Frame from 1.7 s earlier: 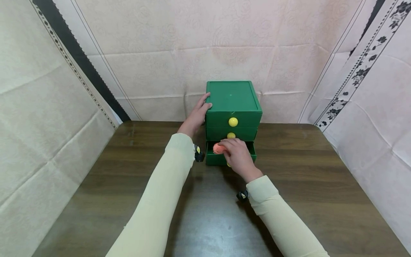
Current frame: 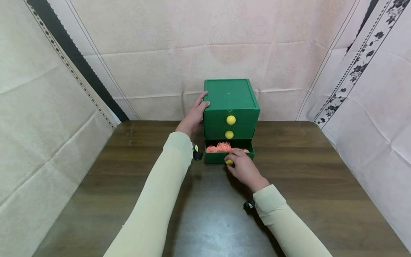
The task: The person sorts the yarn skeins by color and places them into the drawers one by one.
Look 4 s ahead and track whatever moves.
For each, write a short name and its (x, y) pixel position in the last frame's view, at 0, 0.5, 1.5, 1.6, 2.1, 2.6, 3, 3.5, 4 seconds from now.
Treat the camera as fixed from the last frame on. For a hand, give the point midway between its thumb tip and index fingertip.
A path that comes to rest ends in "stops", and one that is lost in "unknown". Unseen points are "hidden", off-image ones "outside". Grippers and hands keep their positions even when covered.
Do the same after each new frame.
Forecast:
green drawer with yellow knob: (229, 156) (229, 153) (229, 148) (229, 148) (229, 147) stops
right hand: (225, 164) (225, 161) (225, 155) (225, 154) (225, 152) (225, 150) stops

